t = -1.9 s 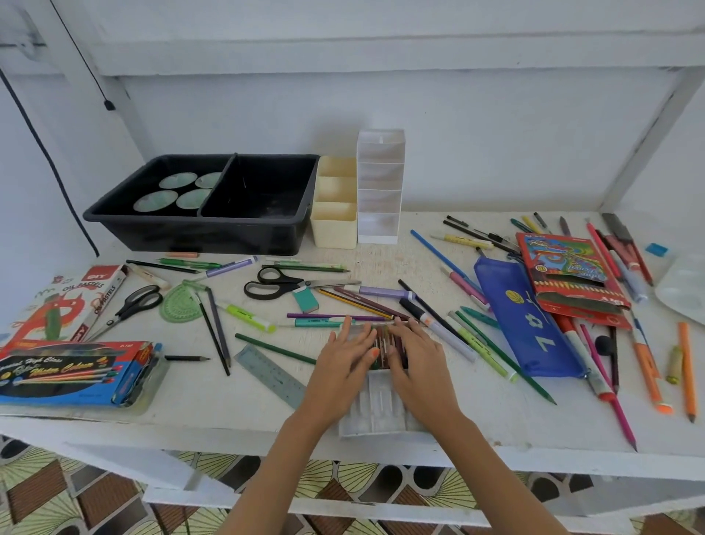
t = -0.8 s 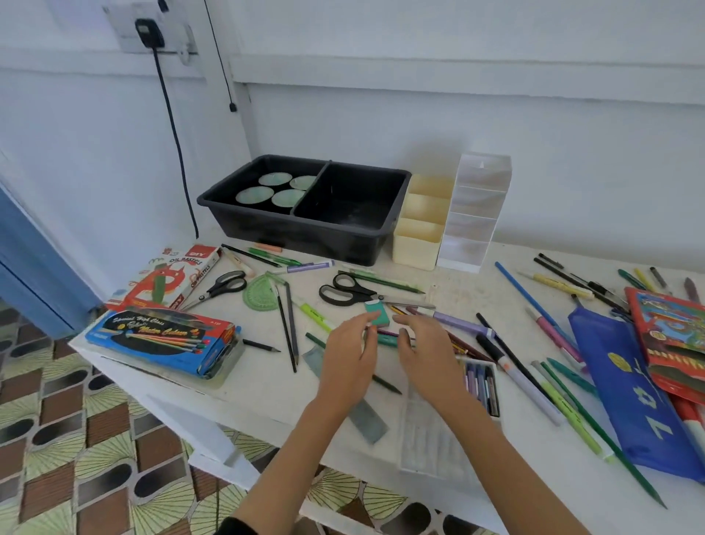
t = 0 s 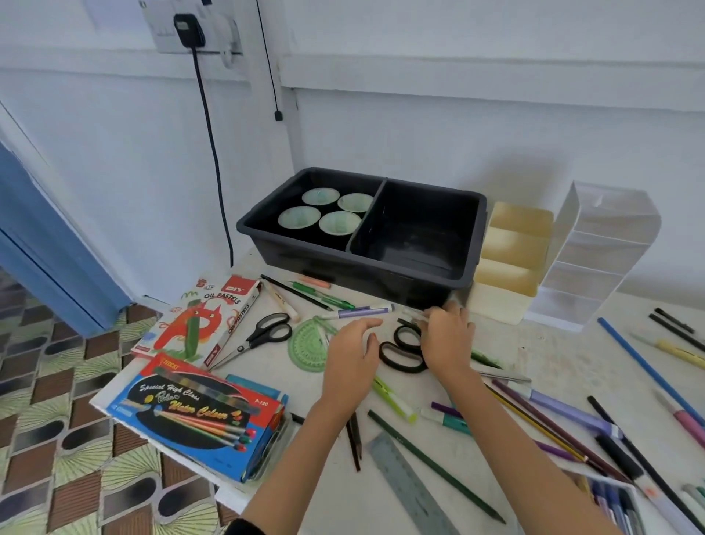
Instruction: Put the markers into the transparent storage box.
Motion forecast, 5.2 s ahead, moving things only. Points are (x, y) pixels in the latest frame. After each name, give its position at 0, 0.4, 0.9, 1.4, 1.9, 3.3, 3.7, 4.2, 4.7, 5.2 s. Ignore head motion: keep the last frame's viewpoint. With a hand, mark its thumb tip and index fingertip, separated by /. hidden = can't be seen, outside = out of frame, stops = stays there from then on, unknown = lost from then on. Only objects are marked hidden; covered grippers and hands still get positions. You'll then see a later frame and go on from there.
white oil pastel: (420, 314) (387, 317) (428, 333) (550, 429) (576, 510) hidden hidden hidden (554, 518) (554, 518)
light green oil pastel: (325, 325) (322, 316) (357, 315) (499, 447) (527, 502) hidden hidden (530, 501) stops
left hand: (371, 332)/(380, 317) (324, 330)/(343, 318) (367, 317)/(370, 309) (506, 422)/(510, 406) (528, 474)/(527, 454) (539, 503)/(541, 466) (534, 491)/(540, 468) (534, 495)/(535, 460) (259, 347)/(259, 334) (205, 342)/(191, 315)
right hand: (430, 320)/(428, 313) (389, 318)/(386, 306) (426, 324)/(418, 326) (548, 413)/(564, 395) (553, 504)/(569, 473) (553, 524)/(533, 486) (552, 517)/(533, 474) (548, 518)/(537, 478) (357, 405)/(336, 401) (253, 391)/(253, 375)

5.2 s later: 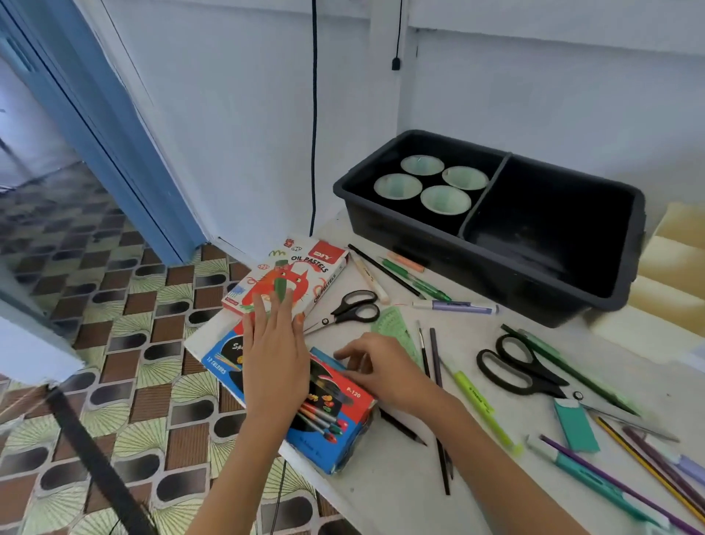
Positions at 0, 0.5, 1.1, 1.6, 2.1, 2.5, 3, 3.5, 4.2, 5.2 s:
peach oil pastel: (407, 263) (407, 263) (398, 259) (435, 281) (649, 439) outside outside stops
left hand: (298, 312)/(285, 279) (304, 305)/(288, 278) (359, 272)/(352, 241) (354, 280)/(354, 255) (578, 437)/(585, 407) outside outside outside outside outside
right hand: (336, 371)/(336, 352) (349, 317)/(350, 314) (413, 274)/(403, 257) (422, 281)/(424, 280) (652, 437)/(661, 408) outside outside outside outside outside

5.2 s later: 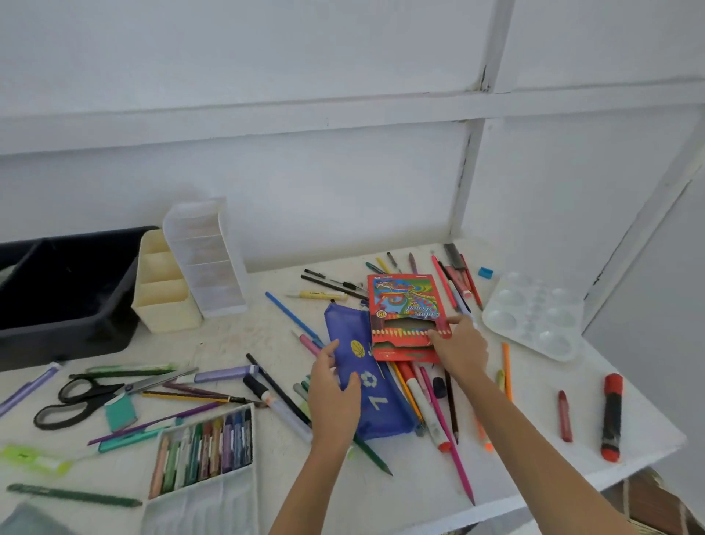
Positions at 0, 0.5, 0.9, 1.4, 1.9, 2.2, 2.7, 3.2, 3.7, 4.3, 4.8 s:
blue zip pencil pouch: (368, 370) (318, 347) (251, 360) outside outside outside outside outside outside stops
red coloured pencil box: (407, 315) (396, 300) (300, 337) (46, 397) outside outside outside outside stops
left hand: (356, 371)/(341, 339) (296, 352)/(281, 323) (226, 366)/(197, 351) outside outside outside outside outside (54, 356)/(71, 354) (335, 359)/(351, 367) (428, 396)/(420, 369)
right hand: (429, 330)/(445, 323) (424, 310)/(433, 298) (310, 357)/(311, 337) (51, 412)/(64, 389) outside outside outside outside (104, 357)/(88, 350) (380, 377)/(363, 361) (484, 399)/(465, 386)

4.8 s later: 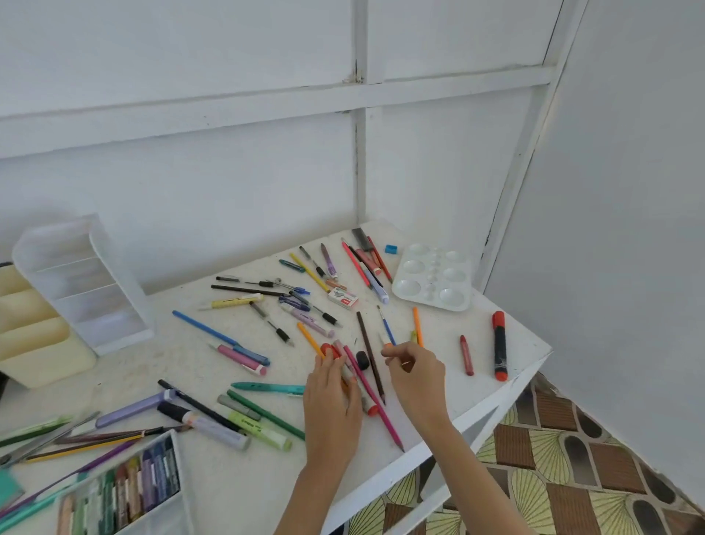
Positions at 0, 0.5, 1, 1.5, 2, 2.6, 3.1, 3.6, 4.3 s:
olive yellow oil pastel: (414, 336) (407, 333) (400, 329) (226, 422) outside outside outside outside hidden
red oil pastel: (466, 355) (451, 348) (435, 341) (281, 435) outside (184, 532) outside outside hidden
left hand: (351, 370)/(342, 348) (425, 346)/(423, 334) (401, 340)/(390, 315) (241, 423)/(212, 386) outside/(107, 511) outside/(117, 504) outside/(162, 486) outside/(159, 488) (220, 411)/(232, 384)
right hand: (400, 359)/(382, 352) (465, 351)/(461, 330) (432, 349)/(436, 321) (277, 430)/(271, 395) outside/(158, 503) (183, 532)/(179, 507) outside/(185, 510) outside/(177, 515) (273, 411)/(258, 405)

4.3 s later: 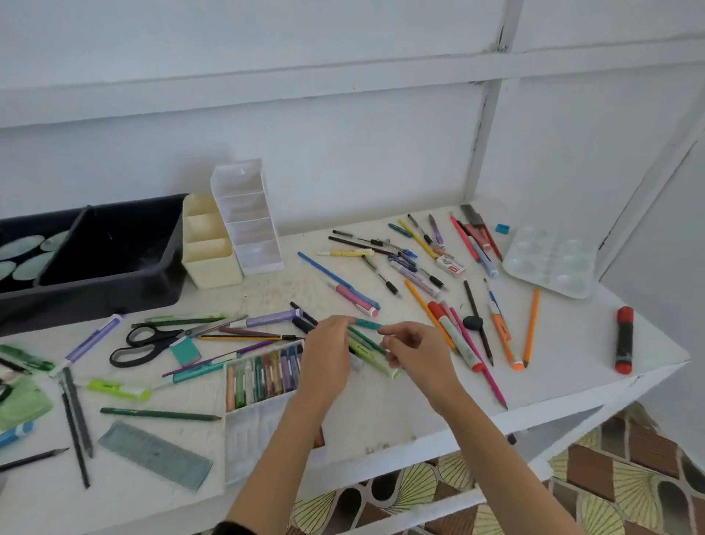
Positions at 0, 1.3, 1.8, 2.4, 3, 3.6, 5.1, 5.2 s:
grey oil pastel: hidden (391, 260) (377, 266) (294, 358) (273, 435) (281, 430) hidden hidden
dark blue oil pastel: (403, 263) (403, 261) (394, 253) (340, 347) (294, 420) (292, 425) hidden hidden
left hand: (345, 333)/(354, 315) (403, 273)/(394, 263) (379, 261)/(375, 262) (290, 350)/(278, 330) (270, 418)/(258, 391) (287, 421)/(272, 390) (359, 299)/(381, 276) (358, 301)/(382, 287)
right hand: (390, 342)/(379, 334) (416, 262)/(411, 264) (403, 257)/(404, 254) (339, 332)/(337, 321) (287, 425)/(287, 384) (293, 420)/(304, 384) (417, 301)/(399, 296) (418, 294)/(402, 289)

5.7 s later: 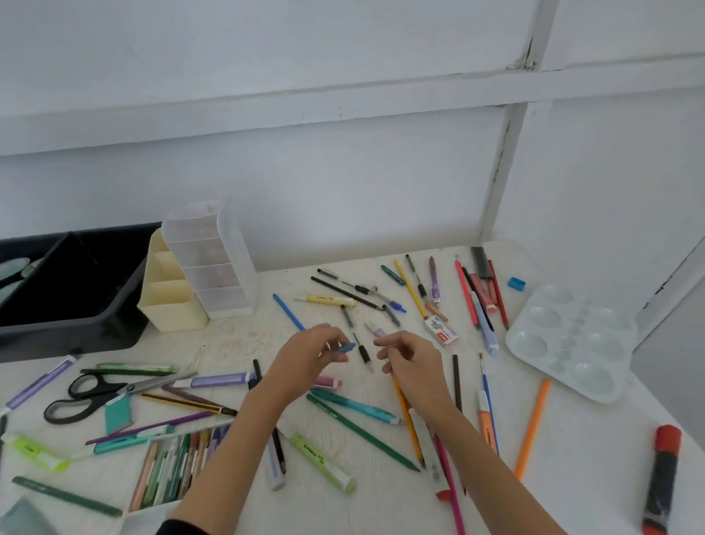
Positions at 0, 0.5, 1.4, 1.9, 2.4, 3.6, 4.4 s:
blue oil pastel: (343, 347) (400, 312) (226, 450) outside outside hidden outside
light brown oil pastel: (435, 311) (433, 301) (267, 427) outside outside outside outside
left hand: (346, 353)/(348, 347) (403, 301)/(396, 287) (233, 429)/(230, 403) outside/(144, 500) outside/(146, 497) outside/(160, 496) (285, 395)/(291, 365)
right hand: (396, 348)/(377, 342) (435, 303)/(433, 304) (261, 420)/(265, 407) outside/(164, 525) outside outside/(207, 491) (348, 410)/(331, 391)

